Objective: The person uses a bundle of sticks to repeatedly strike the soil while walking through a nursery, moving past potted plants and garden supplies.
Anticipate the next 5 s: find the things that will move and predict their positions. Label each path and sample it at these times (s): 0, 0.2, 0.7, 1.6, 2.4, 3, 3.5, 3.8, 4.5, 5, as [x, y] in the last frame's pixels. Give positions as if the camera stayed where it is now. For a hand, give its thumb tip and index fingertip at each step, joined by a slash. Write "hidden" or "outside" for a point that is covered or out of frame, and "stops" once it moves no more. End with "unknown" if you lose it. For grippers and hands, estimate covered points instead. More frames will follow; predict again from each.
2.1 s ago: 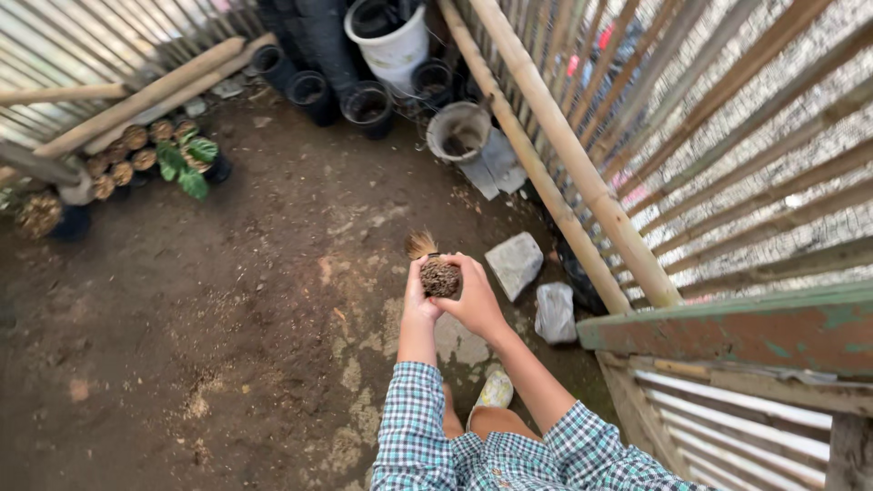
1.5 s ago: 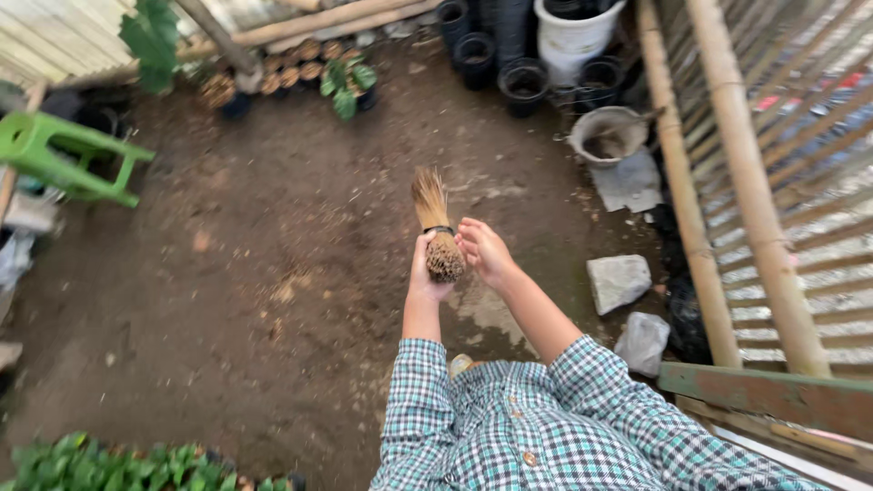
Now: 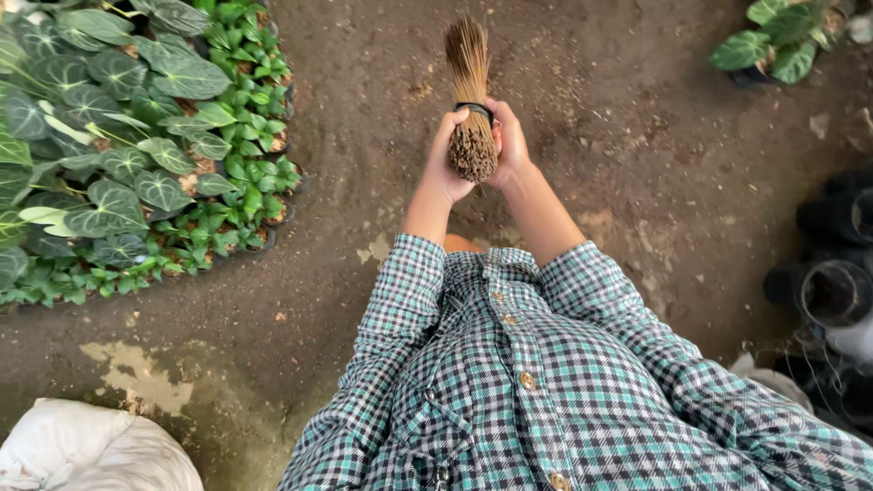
stick broom with black band: [471, 100] [435, 63] [373, 21] [384, 53] [406, 103] [413, 122] [438, 118] [428, 135] [457, 138] [404, 140]
left hand: [460, 113]/[486, 116] [421, 72]/[447, 77] [359, 29]/[385, 35] [377, 64]/[392, 75] [421, 104]/[428, 119] [432, 131]/[430, 141] [443, 134]/[444, 144] [442, 141]/[444, 153] [457, 143]/[465, 156] [411, 139]/[416, 152]
right hand: [490, 98]/[475, 114] [452, 62]/[433, 75] [397, 32]/[391, 47] [388, 60]/[381, 72] [407, 106]/[402, 121] [421, 125]/[422, 137] [435, 135]/[445, 140] [433, 141]/[436, 150] [454, 155]/[468, 159] [407, 148]/[412, 156]

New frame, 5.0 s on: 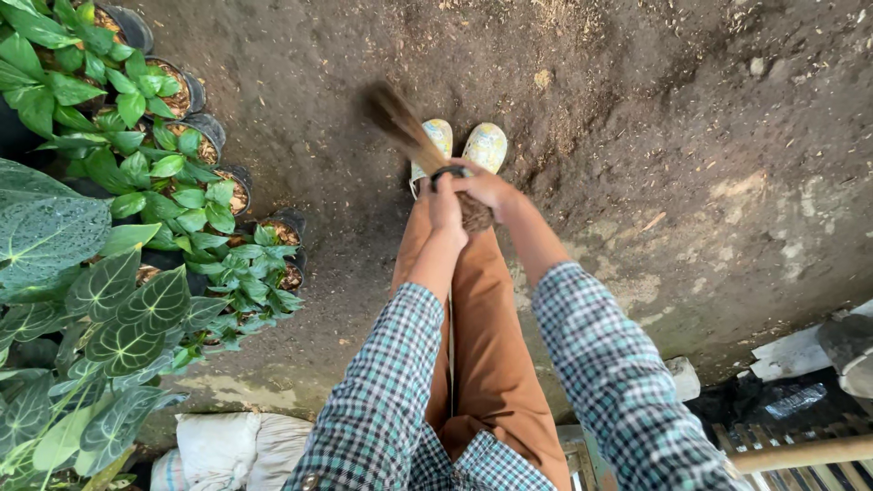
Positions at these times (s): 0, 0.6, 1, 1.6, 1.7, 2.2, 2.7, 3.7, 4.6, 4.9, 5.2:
stick broom with black band: [424, 151] [407, 153] [489, 96] [508, 89] [490, 102] [514, 80] [365, 73] [524, 75] [440, 57] [485, 68] [453, 54]
left hand: [442, 161]/[451, 161] [430, 177]/[428, 168] [498, 145]/[486, 131] [511, 140]/[499, 124] [504, 150]/[485, 135] [513, 138]/[488, 140] [382, 112]/[384, 112] [519, 105]/[508, 83] [451, 95]/[448, 77] [483, 94]/[489, 87] [451, 96]/[446, 79]
right hand: [440, 184]/[444, 162] [427, 191]/[434, 151] [496, 161]/[513, 124] [514, 162]/[529, 130] [506, 171]/[513, 137] [510, 163]/[530, 125] [384, 134]/[392, 113] [511, 140]/[529, 115] [447, 131]/[456, 92] [477, 124]/[493, 96] [450, 126]/[467, 88]

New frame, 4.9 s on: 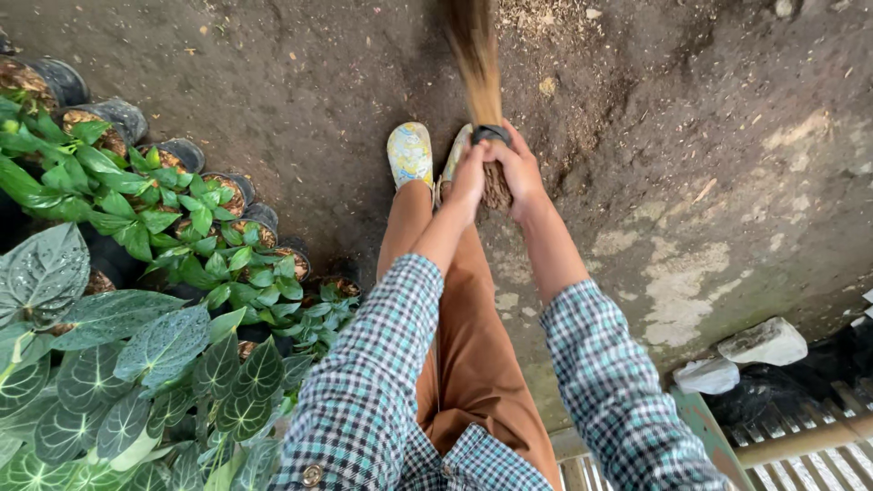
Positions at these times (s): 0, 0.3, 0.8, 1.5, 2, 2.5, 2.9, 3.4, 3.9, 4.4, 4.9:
stick broom with black band: [483, 98] [449, 96] [487, 85] [452, 127] [474, 126] [455, 84] [356, 11] [438, 40] [469, 51] [431, 30] outside
left hand: [486, 126]/[491, 114] [456, 138]/[449, 119] [478, 134]/[464, 113] [467, 173]/[451, 156] [489, 173]/[467, 160] [451, 149]/[456, 151] [363, 71]/[371, 71] [427, 104]/[427, 98] [447, 92]/[435, 73] [419, 74]/[411, 61] [420, 51]/[412, 39]
right hand: [488, 152]/[498, 117] [463, 162]/[471, 118] [483, 154]/[497, 118] [475, 193]/[473, 156] [499, 192]/[494, 159] [460, 158]/[468, 125] [366, 75]/[373, 42] [429, 124]/[445, 92] [450, 104]/[468, 85] [423, 90]/[433, 69] [431, 61]/[444, 37]

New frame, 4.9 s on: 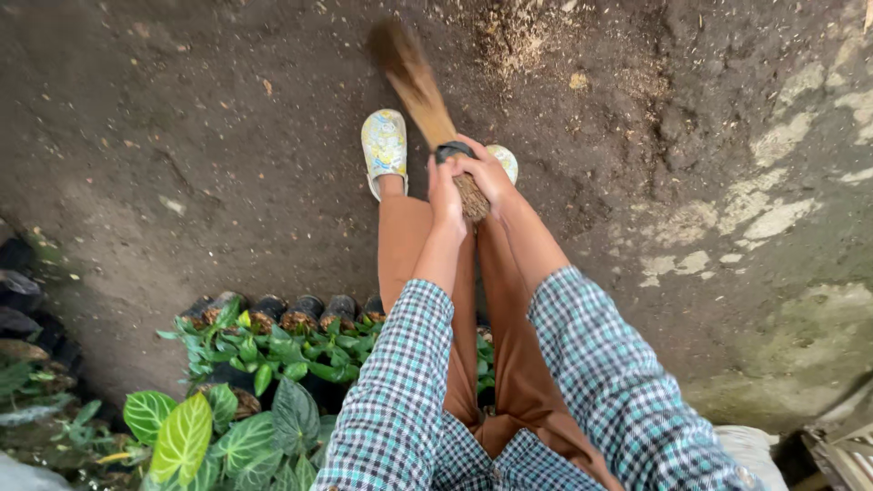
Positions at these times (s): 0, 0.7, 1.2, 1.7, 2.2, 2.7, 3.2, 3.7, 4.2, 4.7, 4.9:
stick broom with black band: [432, 119] [350, 113] [437, 111] [425, 95] [350, 77] [440, 97] [473, 79] [436, 91] [573, 147] [548, 148] [529, 165]
left hand: [448, 162]/[440, 152] [372, 157]/[371, 142] [439, 172]/[427, 153] [434, 145]/[420, 127] [369, 124]/[354, 104] [434, 151]/[426, 131] [463, 124]/[452, 105] [432, 138]/[426, 118] [534, 196]/[537, 183] [499, 181]/[500, 191] [493, 205]/[489, 212]
right hand: [457, 169]/[456, 138] [377, 161]/[375, 132] [444, 181]/[454, 144] [439, 157]/[443, 126] [370, 120]/[378, 95] [440, 164]/[457, 124] [472, 129]/[481, 103] [441, 150]/[448, 120] [541, 205]/[570, 181] [518, 190]/[549, 175] [493, 224]/[520, 206]

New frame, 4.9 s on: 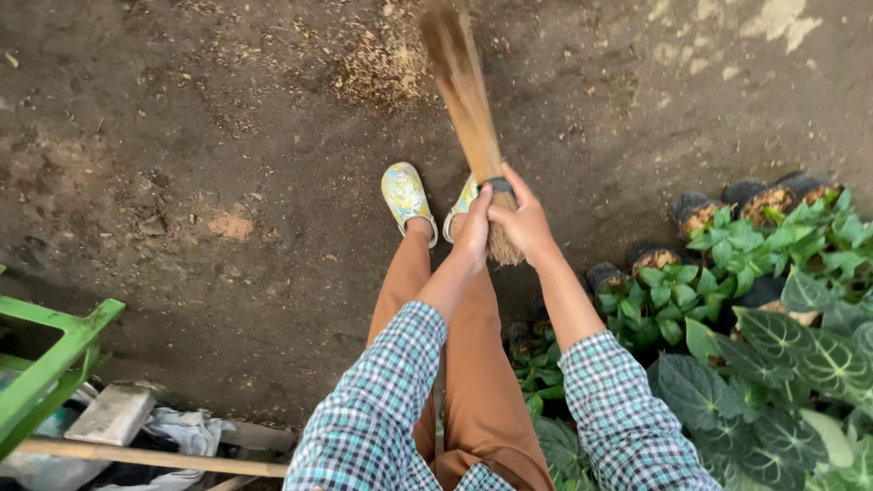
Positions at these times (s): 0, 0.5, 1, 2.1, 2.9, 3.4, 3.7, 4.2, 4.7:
stick broom with black band: [476, 134] [514, 112] [548, 93] [532, 101] [497, 117] [512, 70] [471, 115] [465, 90] [490, 134]
left hand: [486, 188]/[500, 190] [477, 169]/[489, 163] [511, 123]/[525, 134] [506, 159]/[518, 166] [490, 171]/[502, 171] [484, 96]/[500, 109] [464, 176]/[488, 171] [451, 125]/[476, 122] [476, 190]/[496, 190]
right hand: [489, 208]/[505, 166] [502, 160]/[528, 117] [528, 124]/[564, 91] [533, 167]/[550, 117] [505, 185]/[524, 142] [497, 100]/[534, 59] [471, 176]/[494, 125] [450, 123]/[476, 65] [480, 191]/[506, 146]

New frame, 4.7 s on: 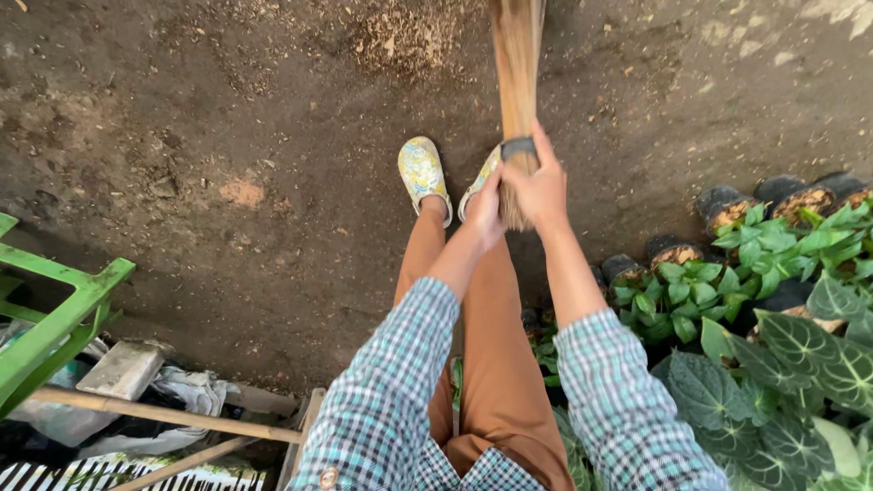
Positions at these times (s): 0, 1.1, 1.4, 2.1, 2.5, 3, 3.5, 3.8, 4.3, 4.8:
stick broom with black band: [517, 109] [482, 181] [463, 179] [454, 147] [347, 170] [372, 142] [262, 167] [353, 111] [251, 135] [362, 119]
left hand: [498, 168]/[518, 170] [468, 228]/[481, 231] [448, 213]/[460, 216] [444, 184]/[465, 188] [368, 219]/[378, 212] [394, 179]/[400, 180] [289, 199]/[302, 192] [384, 160]/[387, 163] [277, 170]/[289, 160] [374, 180]/[381, 167]
right hand: [503, 169]/[534, 122] [467, 244]/[495, 210] [448, 224]/[474, 199] [447, 199]/[473, 162] [366, 235]/[373, 185] [380, 191]/[385, 163] [284, 199]/[293, 174] [362, 168]/[364, 139] [286, 168]/[291, 143] [365, 187]/[380, 153]

